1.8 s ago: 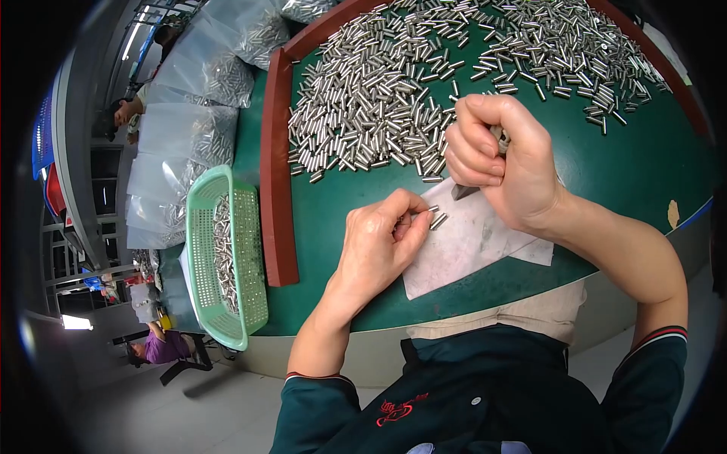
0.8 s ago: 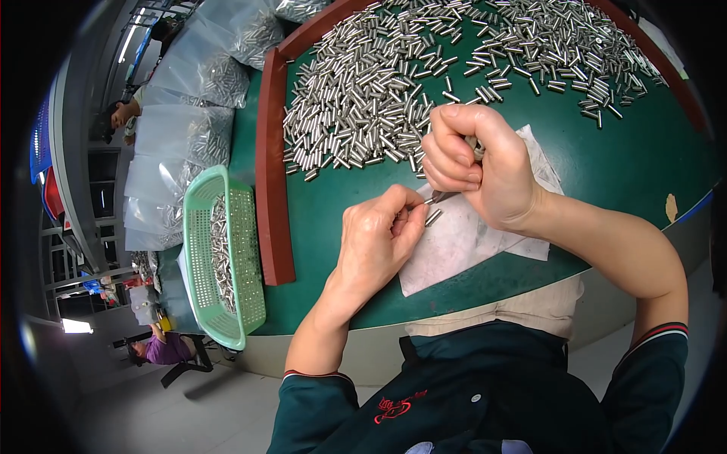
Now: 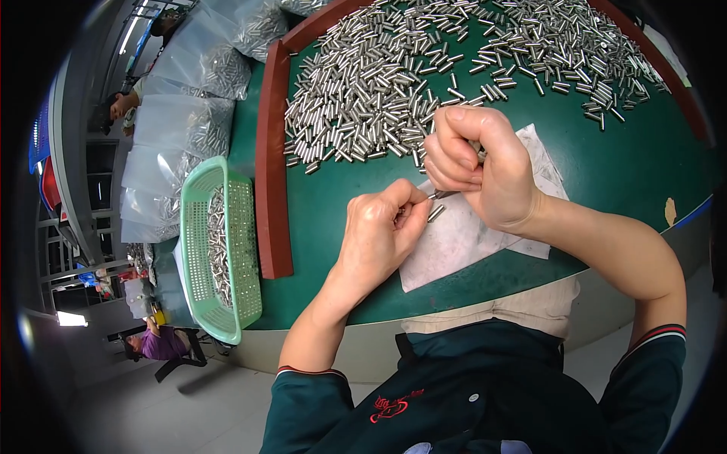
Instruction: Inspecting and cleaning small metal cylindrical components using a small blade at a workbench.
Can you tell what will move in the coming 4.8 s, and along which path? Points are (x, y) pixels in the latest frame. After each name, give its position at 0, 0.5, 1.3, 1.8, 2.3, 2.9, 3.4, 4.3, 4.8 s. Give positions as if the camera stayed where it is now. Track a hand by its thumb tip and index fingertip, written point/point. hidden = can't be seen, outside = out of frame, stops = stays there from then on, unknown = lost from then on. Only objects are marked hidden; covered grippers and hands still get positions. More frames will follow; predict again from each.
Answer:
small metal blade tool: (444, 193) (440, 199) (447, 176) (451, 201) (449, 205) (451, 195) (446, 201) stops
small metal cylinder: (436, 212) (436, 212) (436, 212) (437, 207) (436, 208) (409, 190) (377, 167) (396, 165) (384, 152)
handful of metal cylinders: hidden hidden (367, 205) (399, 221) (398, 224) (372, 204) (367, 201) (361, 183) (364, 202)
left hand: (420, 205)/(410, 211) (419, 202)/(412, 207) (398, 189)/(394, 206) (425, 217)/(418, 215) (423, 218)/(417, 216) (405, 198)/(401, 201) (366, 163)/(391, 158) (391, 169)/(388, 171) (375, 162)/(387, 136)
right hand: (446, 110)/(474, 161) (435, 132)/(465, 175) (462, 91)/(492, 142) (462, 106)/(490, 161) (458, 125)/(488, 165) (464, 109)/(493, 161) (459, 117)/(488, 164) (457, 111)/(487, 156) unknown

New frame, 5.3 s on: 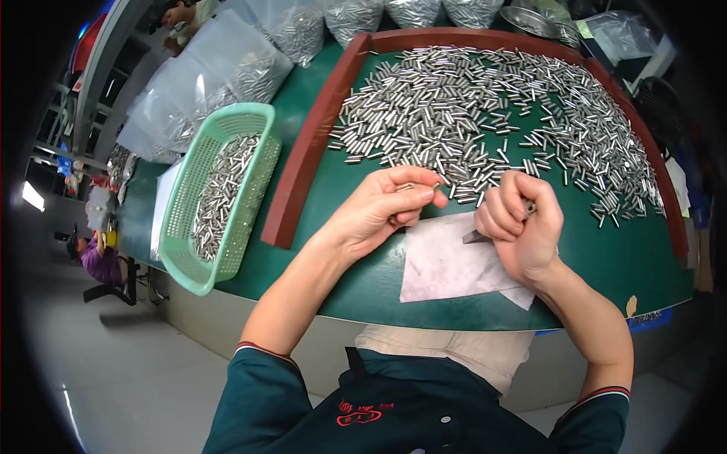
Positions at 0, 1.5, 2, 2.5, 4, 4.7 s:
small metal cylinder: (435, 187) (436, 191) (435, 193) (447, 241) (454, 240) (442, 205)
handful of metal cylinders: hidden (409, 192) hidden hidden (426, 241) (399, 240)
left hand: (426, 192)/(434, 183) (436, 197)/(439, 190) (435, 195)/(442, 196) (446, 248)/(440, 238) (442, 244)/(434, 243) (435, 206)/(439, 213)
right hand: (515, 173)/(521, 215) (522, 173)/(526, 216) (520, 175)/(524, 219) (516, 173)/(522, 217) (501, 188)/(503, 235) (507, 188)/(508, 229)

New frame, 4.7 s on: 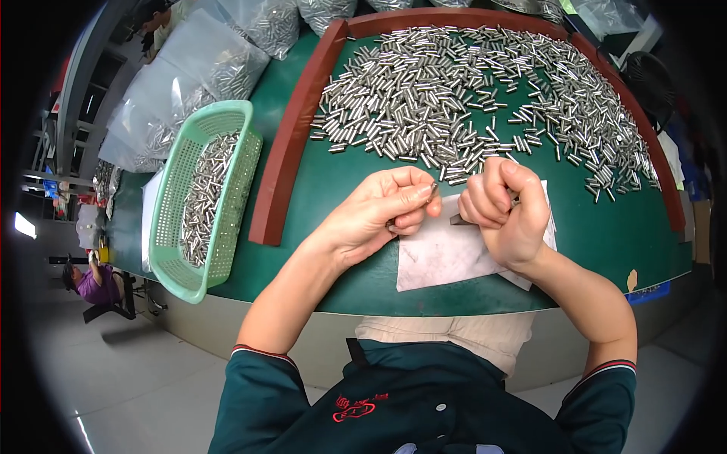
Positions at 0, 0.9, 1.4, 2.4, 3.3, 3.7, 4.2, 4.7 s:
small metal cylinder: hidden hidden (446, 225) (442, 227) (443, 227) (444, 225) (430, 186) hidden
handful of metal cylinders: (392, 226) hidden hidden (412, 225) (415, 227) (417, 223) (388, 216) (381, 197)
left hand: (427, 187)/(432, 194) (414, 167)/(406, 160) (434, 229)/(437, 221) (425, 231)/(420, 228) (426, 233)/(420, 230) (429, 230)/(424, 229) (421, 183)/(432, 183) (398, 155)/(417, 167)
right hand: (501, 164)/(504, 207) (502, 156)/(507, 197) (498, 150)/(508, 194) (505, 156)/(512, 203) (503, 159)/(509, 206) (495, 161)/(497, 209) (499, 162)/(504, 206) (501, 155)/(507, 200)

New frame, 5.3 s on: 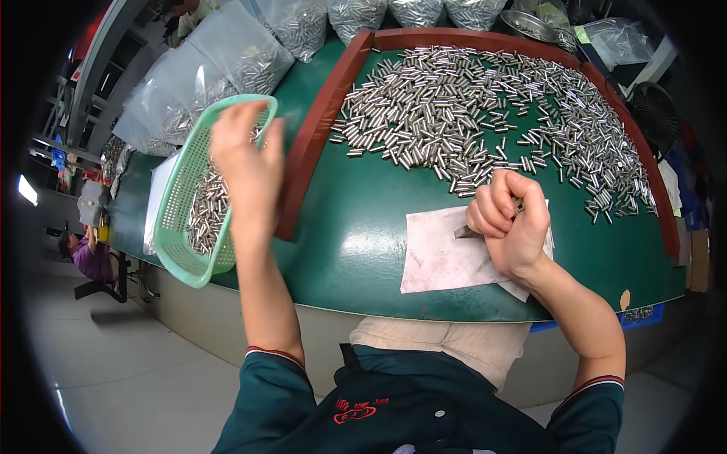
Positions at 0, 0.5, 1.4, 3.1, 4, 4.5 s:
small metal cylinder: hidden (397, 173) hidden (418, 173) hidden hidden
left hand: (275, 125)/(265, 110) (383, 175)/(387, 162) (393, 180)/(394, 174) (415, 176)/(421, 173) (379, 140)/(383, 172) (411, 169)/(409, 145)

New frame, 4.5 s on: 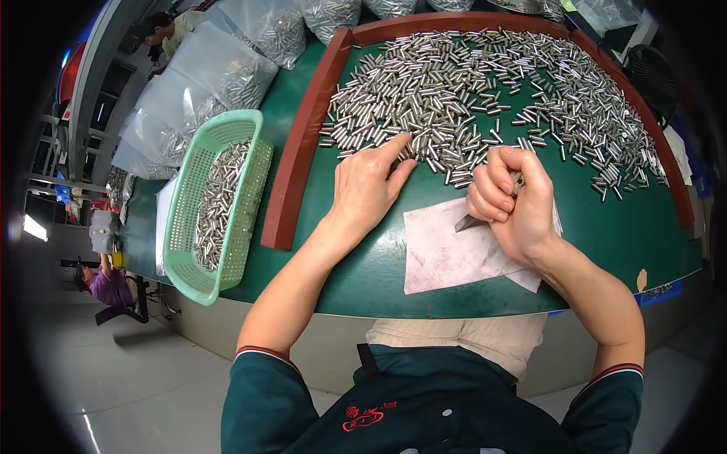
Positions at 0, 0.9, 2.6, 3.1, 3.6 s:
left hand: (408, 164)/(402, 140) (409, 169)/(407, 160) (420, 191)/(391, 186) (404, 191)/(390, 184) (407, 182)/(401, 177)

